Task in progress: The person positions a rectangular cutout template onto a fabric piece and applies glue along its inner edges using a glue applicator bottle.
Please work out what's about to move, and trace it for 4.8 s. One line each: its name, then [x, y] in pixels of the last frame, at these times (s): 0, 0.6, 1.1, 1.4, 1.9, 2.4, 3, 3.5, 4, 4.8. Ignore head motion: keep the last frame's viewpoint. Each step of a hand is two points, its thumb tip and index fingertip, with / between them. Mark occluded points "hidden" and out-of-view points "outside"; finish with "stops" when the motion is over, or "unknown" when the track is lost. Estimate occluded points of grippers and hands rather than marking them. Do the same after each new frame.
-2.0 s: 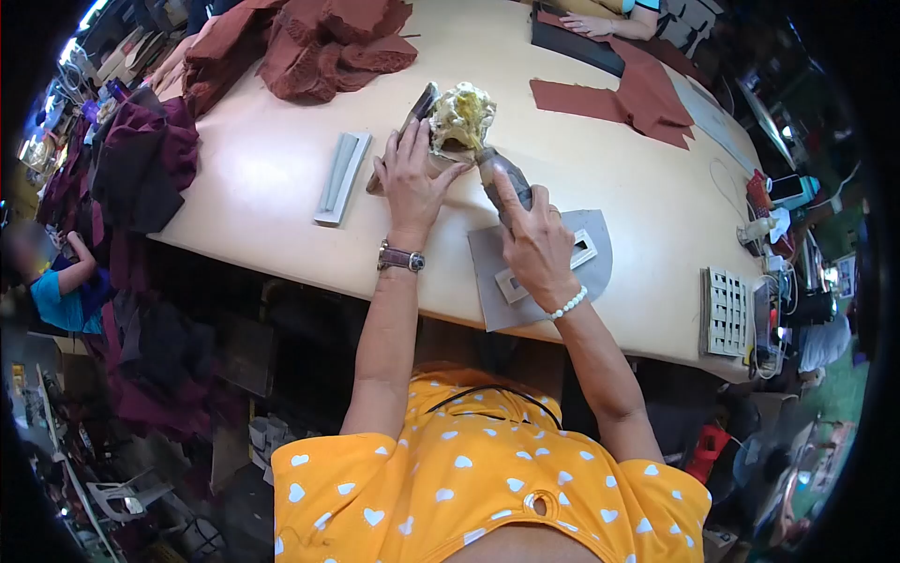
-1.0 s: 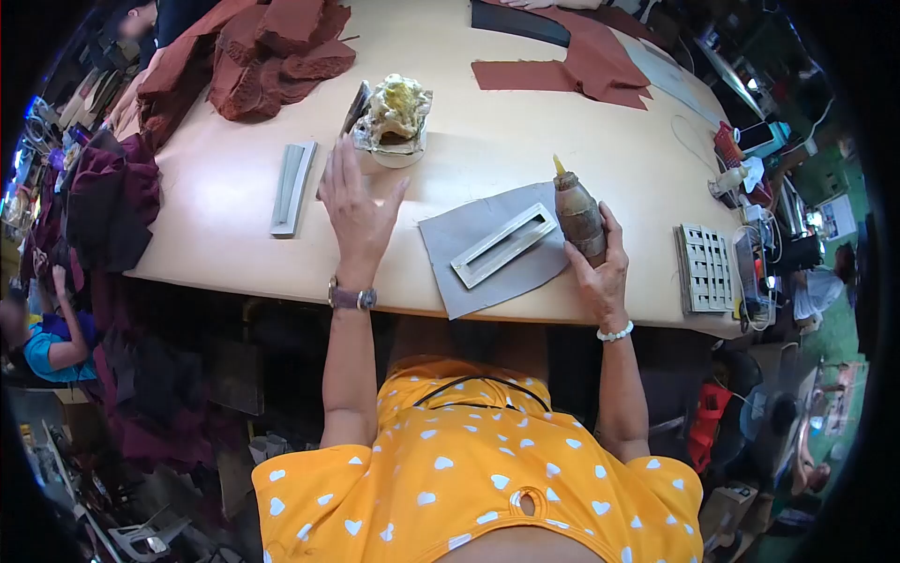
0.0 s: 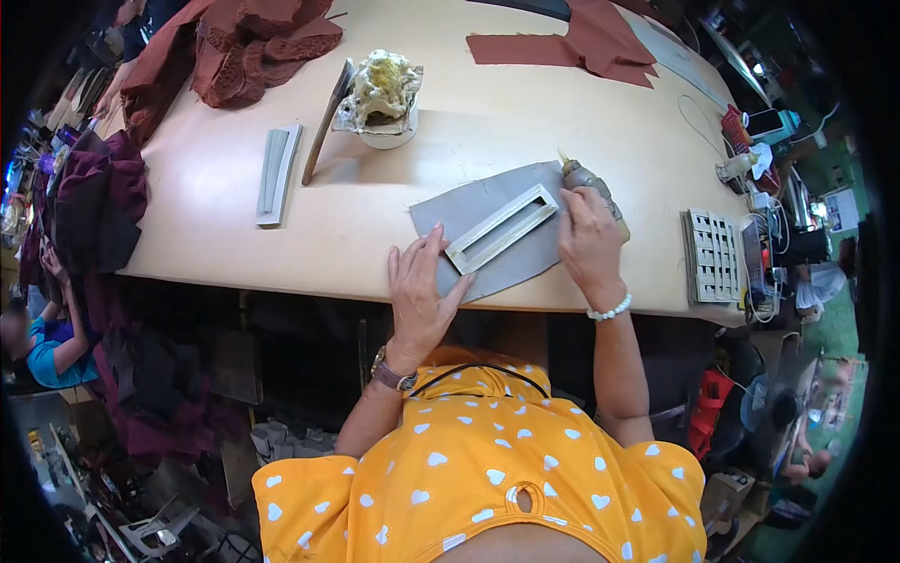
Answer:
glue squeeze bottle with yellow nozzle: [592, 190] [592, 190] [592, 190] [592, 190] [592, 190] [592, 190] [605, 220] [608, 216] [601, 212] [600, 210]
pale rectangular slotted frame piece: [502, 228] [501, 226] [526, 231] [692, 222] [725, 265] [728, 261] hidden hidden hidden hidden
right hand: [569, 210]/[568, 192] [555, 201]/[557, 194] [590, 208]/[586, 203] [714, 262]/[716, 251] [715, 303]/[719, 298] [719, 299]/[724, 294] [635, 230]/[641, 210] [638, 228]/[647, 221] [626, 219]/[642, 212] [623, 224]/[644, 202]

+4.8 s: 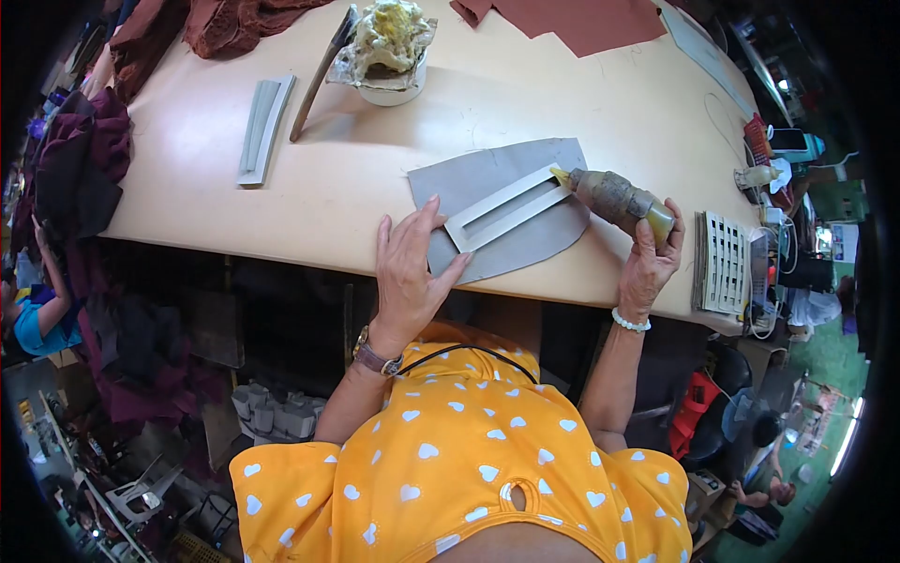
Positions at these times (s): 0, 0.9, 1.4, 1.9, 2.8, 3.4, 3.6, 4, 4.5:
glue squeeze bottle with yellow nozzle: [620, 201] [532, 252] [631, 229] [609, 241] [628, 208] [637, 207] stops
pale rectangular slotted frame piece: [508, 208] [508, 208] [508, 208] [508, 208] [508, 208] [510, 206] [512, 205] [604, 181] [736, 230]
right hand: [642, 220]/[667, 199] [563, 272]/[590, 234] [654, 251]/[675, 237] [631, 261]/[653, 244] [646, 230]/[656, 230] [580, 189]/[572, 174] [587, 185]/[586, 169] [672, 178]/[664, 167] [764, 232]/[764, 238]

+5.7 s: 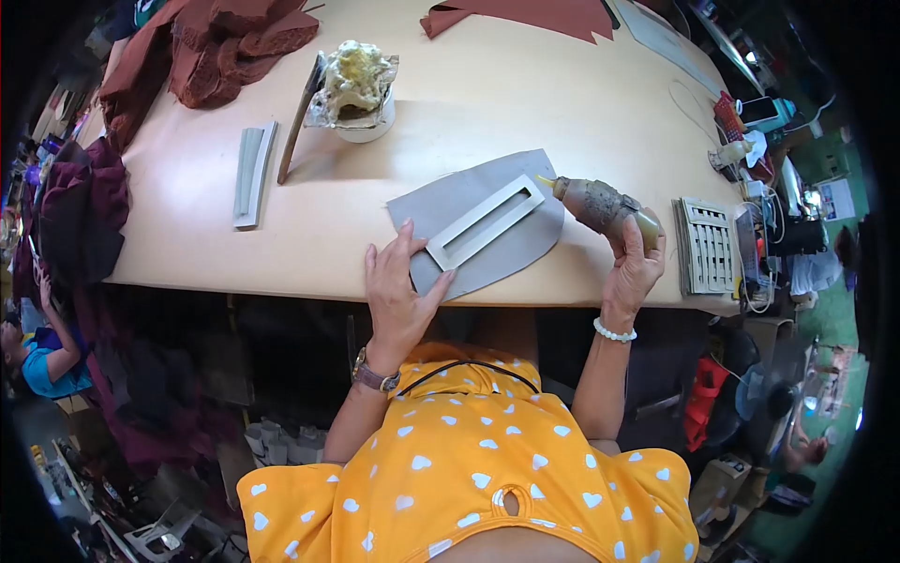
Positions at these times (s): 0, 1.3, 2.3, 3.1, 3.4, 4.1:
glue squeeze bottle with yellow nozzle: [606, 210] [563, 225] [606, 233] [539, 276] [539, 278] [604, 205]
left hand: [445, 274]/[408, 221] [446, 275]/[408, 220] [445, 274]/[415, 229] [431, 265]/[403, 220] [421, 263]/[401, 218] [434, 264]/[406, 218]
right hand: [628, 219]/[645, 209] [576, 240]/[605, 214] [621, 247]/[647, 232] [551, 293]/[585, 264] [580, 286]/[583, 259] [550, 197]/[548, 184]

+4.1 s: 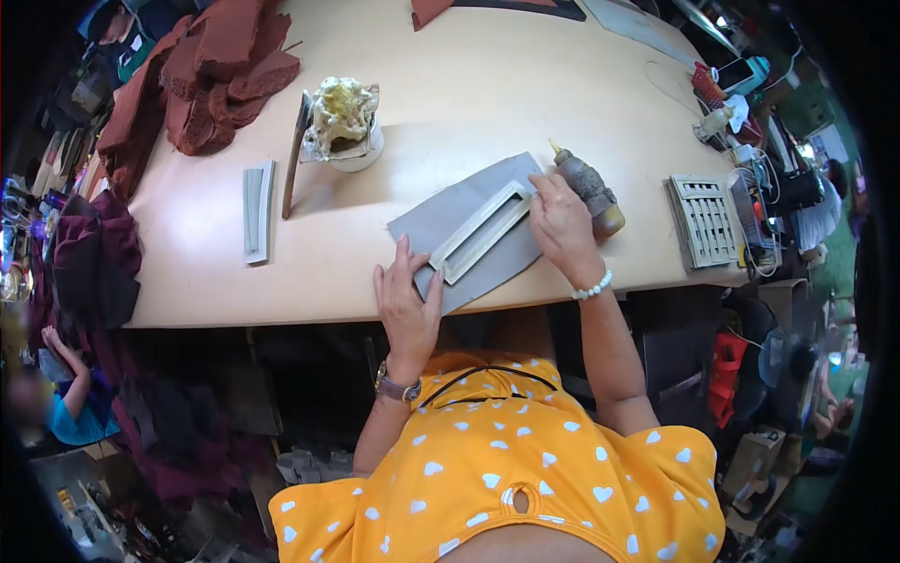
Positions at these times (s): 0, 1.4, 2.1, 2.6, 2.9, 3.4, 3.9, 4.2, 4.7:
glue squeeze bottle with yellow nozzle: [589, 191] [589, 191] [581, 197] [596, 214] [581, 206] [584, 201] [577, 198] [577, 199] [514, 258]
pale rectangular slotted frame piece: [482, 231] [716, 219] hidden hidden hidden hidden hidden hidden hidden
right hand: [538, 196]/[535, 184] [748, 207]/[747, 210] [577, 222]/[610, 195] [627, 222]/[639, 199] [604, 217]/[624, 200] [603, 209]/[628, 191] [592, 207]/[620, 185] [592, 208]/[618, 186] [528, 275]/[560, 239]

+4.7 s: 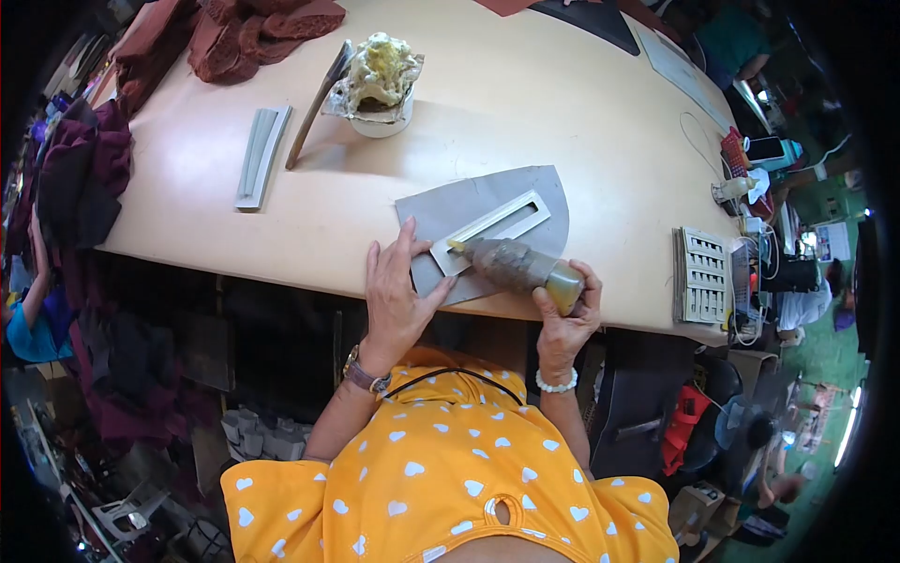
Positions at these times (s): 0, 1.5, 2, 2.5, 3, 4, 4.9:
glue squeeze bottle with yellow nozzle: [522, 269] [517, 297] [581, 201] stops
pale rectangular slotted frame piece: [491, 231] [491, 231] [491, 231] [487, 232] [490, 229] [709, 313] hidden
left hand: [447, 281]/[411, 218] [431, 269]/[409, 220] [435, 263]/[411, 219] [437, 265]/[414, 219] [437, 265]/[416, 220] [434, 264]/[419, 221] [450, 282]/[418, 223]
right hand: [531, 289]/[571, 262] [540, 313]/[566, 292] [602, 225]/[615, 223] [544, 208]/[544, 204] [554, 204]/[555, 193] [740, 309]/[737, 311] [585, 225]/[619, 205]

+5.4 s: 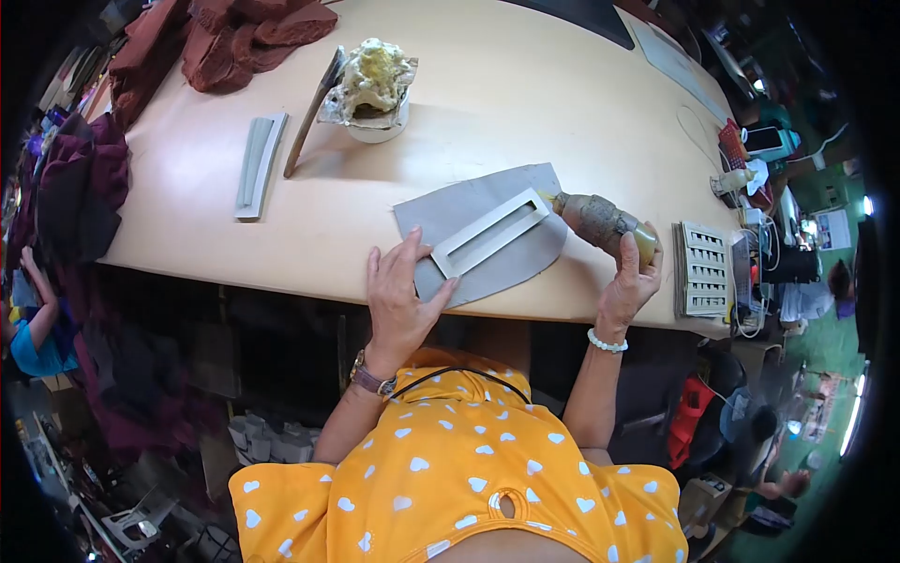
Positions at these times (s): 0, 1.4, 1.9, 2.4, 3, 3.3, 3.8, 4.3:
glue squeeze bottle with yellow nozzle: [605, 227] [550, 250] [507, 281] [607, 249] [545, 284] [533, 295] [584, 194] [586, 198]
left hand: [448, 282]/[417, 227] [449, 281]/[418, 226] [446, 286]/[413, 226] [451, 282]/[417, 230] [438, 273]/[413, 225] [426, 267]/[411, 226] [436, 268]/[413, 223] [437, 269]/[415, 225]
right hand: [626, 235]/[645, 223] [563, 270]/[597, 242] [527, 295]/[555, 259] [625, 264]/[643, 252] [563, 300]/[591, 276] [574, 305]/[577, 281] [601, 216]/[612, 206] [544, 215]/[547, 202]

